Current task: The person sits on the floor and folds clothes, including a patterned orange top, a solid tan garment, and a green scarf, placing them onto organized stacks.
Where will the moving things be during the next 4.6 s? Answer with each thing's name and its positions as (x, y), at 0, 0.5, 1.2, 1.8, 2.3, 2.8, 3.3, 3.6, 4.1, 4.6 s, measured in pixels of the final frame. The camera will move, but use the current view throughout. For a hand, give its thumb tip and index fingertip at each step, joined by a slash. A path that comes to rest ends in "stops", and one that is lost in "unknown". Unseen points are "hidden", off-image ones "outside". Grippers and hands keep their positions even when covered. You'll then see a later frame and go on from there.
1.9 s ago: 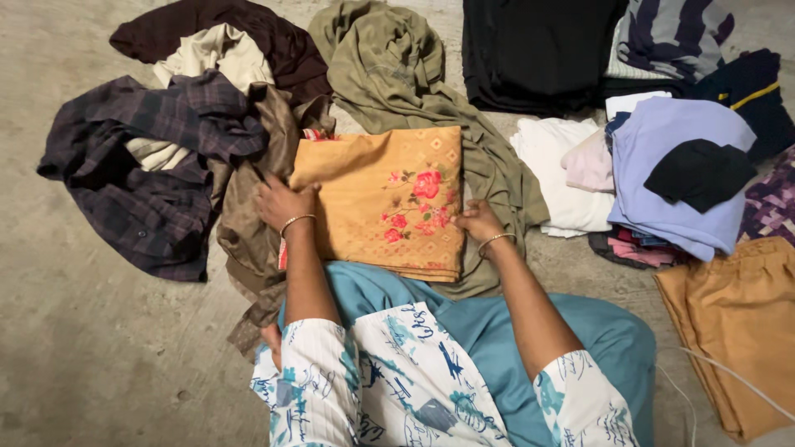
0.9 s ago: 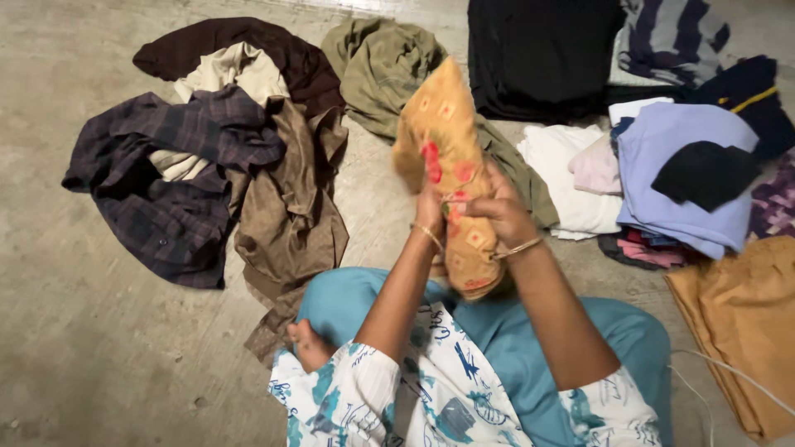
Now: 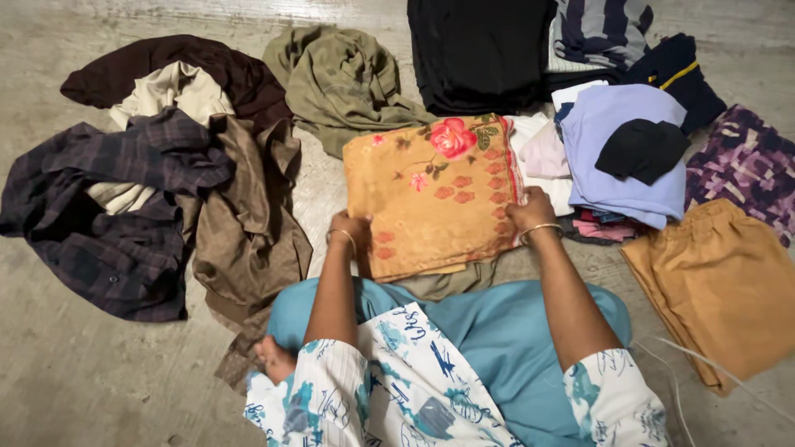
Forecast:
folded solid tan pants: (714, 292) (714, 292) (714, 292) (714, 292) (714, 292) (714, 292) (714, 292) (714, 292) (734, 294) (728, 292)
left hand: (371, 216)/(367, 217) (433, 251)/(437, 202) (445, 237)/(438, 215) (341, 333)/(334, 313) (309, 320)/(294, 307) (428, 304)/(422, 277) (454, 266)/(449, 223) (442, 282)/(447, 237) (438, 275)/(446, 234) (438, 275)/(444, 232)
right hand: (510, 208)/(527, 192) (492, 210)/(501, 198) (499, 210)/(498, 199) (492, 233)/(490, 213) (506, 241)/(509, 223) (475, 261)/(479, 221) (574, 203)/(575, 195) (699, 307)/(725, 304) (636, 251)/(704, 240) (689, 247)/(712, 230)

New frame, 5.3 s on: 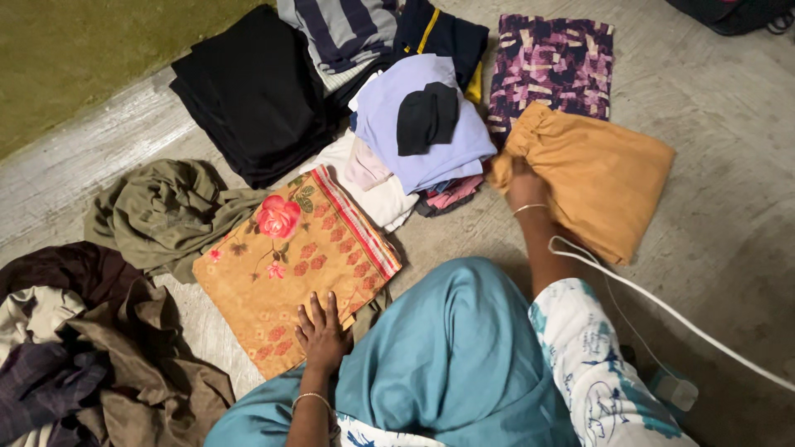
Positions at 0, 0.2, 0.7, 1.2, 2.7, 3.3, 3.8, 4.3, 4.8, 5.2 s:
orange floral patterned top: (296, 264) (296, 264) (296, 264) (296, 264) (294, 276) (228, 339) (237, 342) (226, 343) (228, 342) (218, 352)
folded solid tan pants: (589, 178) (600, 172) (518, 94) (449, 127) (455, 130) (444, 137) (428, 145) (435, 144) (439, 138) (422, 139)
left hand: (354, 331)/(330, 294) (354, 329)/(331, 293) (355, 320)/(342, 287) (385, 239)/(342, 235) (331, 252)/(315, 235) outside (230, 394)/(210, 389) (257, 309)/(256, 319) (234, 332)/(231, 334) (229, 329)/(177, 366)
right hand: (508, 185)/(531, 153) (568, 154)/(592, 131) (567, 97)/(558, 58) (488, 156)/(474, 131) (497, 153)/(486, 132) (490, 158)/(474, 127) (478, 161)/(459, 133) (481, 159)/(467, 131) (489, 152)/(471, 123) (468, 157)/(456, 123)

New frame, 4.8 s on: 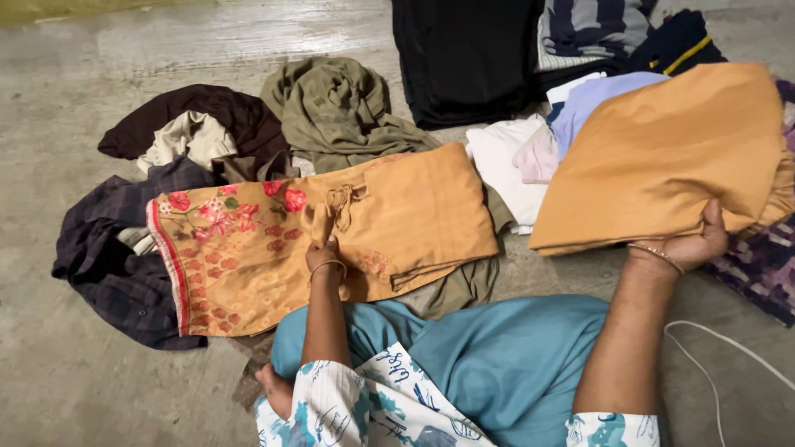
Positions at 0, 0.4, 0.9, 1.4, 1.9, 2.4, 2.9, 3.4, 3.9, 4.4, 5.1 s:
orange floral patterned top: (325, 238) (321, 243) (270, 256) (270, 256) (270, 256) (270, 256) (270, 256) (276, 245) (265, 244) (253, 254) (401, 219)
folded solid tan pants: (667, 161) (655, 154) (399, 152) (385, 205) (394, 217) (394, 222) (389, 216) stops
left hand: (331, 232)/(327, 232) (333, 229)/(282, 235) (317, 222)/(338, 231) (348, 240)/(338, 233) (346, 247)/(337, 245) (357, 254)/(338, 246) (205, 266)/(143, 266) (212, 276)/(184, 281) (201, 276)/(188, 271) (181, 255)/(199, 253) (499, 295)/(478, 243)
right hand: (716, 205)/(710, 162) (694, 200)/(698, 155) (483, 177)/(475, 154) (481, 190)/(477, 183) (477, 226)/(487, 219) (455, 222)/(468, 187) (403, 271)/(392, 238) (406, 267)/(396, 233) (409, 268)/(398, 235) (413, 270)/(403, 237) (467, 196)/(473, 186)

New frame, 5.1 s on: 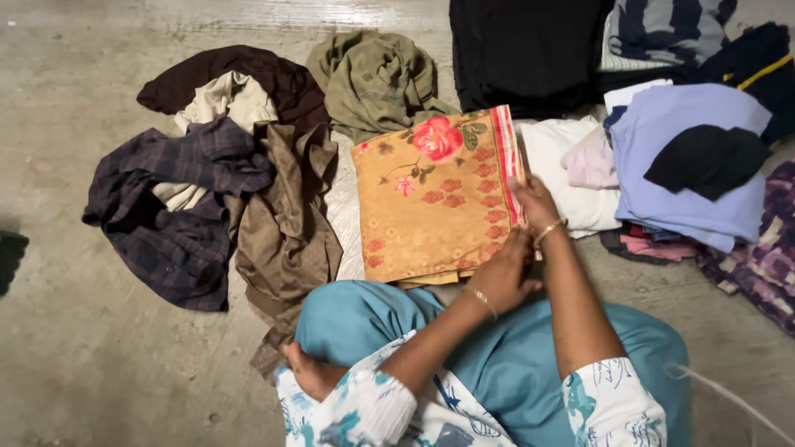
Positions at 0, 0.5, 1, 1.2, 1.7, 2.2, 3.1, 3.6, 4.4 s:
orange floral patterned top: (439, 195) (441, 190) (443, 186) (437, 184) (445, 187) (453, 188) (450, 188) (452, 190) (425, 202)
left hand: (537, 282)/(521, 227) (484, 259)/(488, 237) (508, 282)/(513, 263) (491, 273)/(497, 266) (495, 261)/(478, 221) (494, 262)/(504, 221) (488, 224)/(484, 201) (507, 247)/(500, 210) (472, 193)/(465, 191)
right hand: (512, 179)/(517, 171) (526, 184)/(546, 159) (430, 255)/(415, 226) (448, 222)/(441, 206) (421, 222)/(412, 189) (530, 116)/(540, 100) (516, 180)/(535, 163) (514, 168)/(530, 170) (479, 209)/(483, 173)

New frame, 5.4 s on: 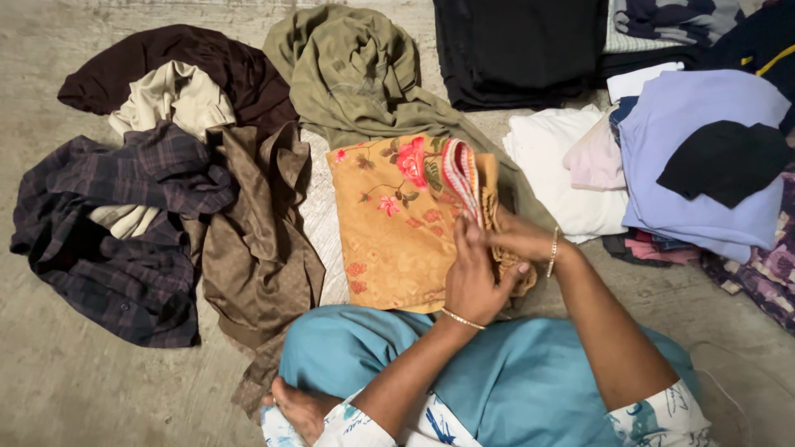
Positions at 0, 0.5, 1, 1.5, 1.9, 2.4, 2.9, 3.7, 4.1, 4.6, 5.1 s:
orange floral patterned top: (416, 221) (426, 229) outside outside outside outside stops
folded solid tan pants: (492, 205) (519, 267) (770, 303) outside hidden hidden hidden hidden hidden hidden hidden
olive green garment: (360, 81) (360, 81) (360, 81) (360, 81) (360, 81) (360, 81) (360, 81) (410, 159) (425, 211) (454, 229) (428, 216)
left hand: (528, 266)/(470, 215) (545, 331)/(570, 289) (552, 358)/(580, 350) (499, 326)/(504, 319) (498, 325)/(499, 319) (501, 328)/(506, 321) (427, 250)/(428, 241) (417, 233)/(395, 223) (418, 249)/(424, 230) (411, 254)/(406, 249) (428, 259)/(413, 218)
right hand: (476, 226)/(468, 202) (478, 238)/(470, 215) outside outside (741, 319)/(761, 315) (755, 297)/(753, 278) (492, 233)/(497, 228) (453, 261)/(442, 247) (465, 260)/(461, 254) (584, 173)/(582, 158) (501, 221)/(514, 183)

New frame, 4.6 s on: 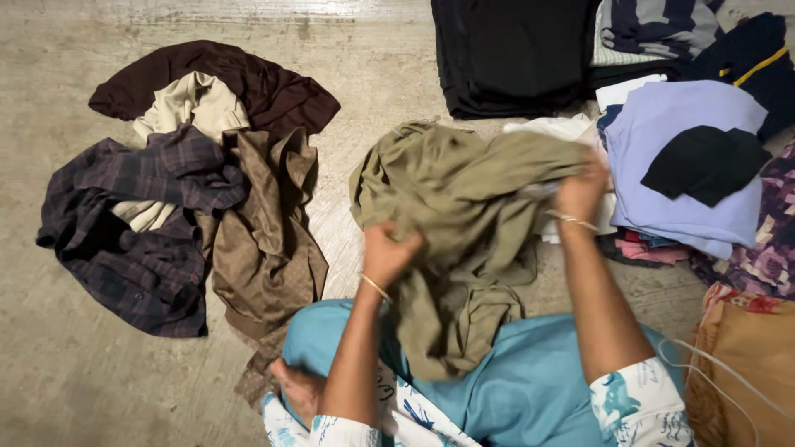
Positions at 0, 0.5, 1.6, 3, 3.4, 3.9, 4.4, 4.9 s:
olive green garment: (453, 223) (436, 205) (429, 223) (432, 260) (425, 275) (418, 290) (388, 336) (393, 317)
left hand: (410, 233)/(406, 230) (425, 234)/(411, 193) (303, 205)/(317, 210) (426, 318)/(428, 303) (445, 357)/(452, 351) (477, 374)/(494, 369) (470, 361)/(473, 354) (463, 348)/(458, 329)
right hand: (573, 164)/(572, 151) (494, 204)/(506, 170) (582, 185)/(571, 168) (611, 207)/(608, 210) (592, 220)/(594, 208) (557, 224)/(559, 216) (488, 289)/(492, 275) (473, 326)/(469, 303)

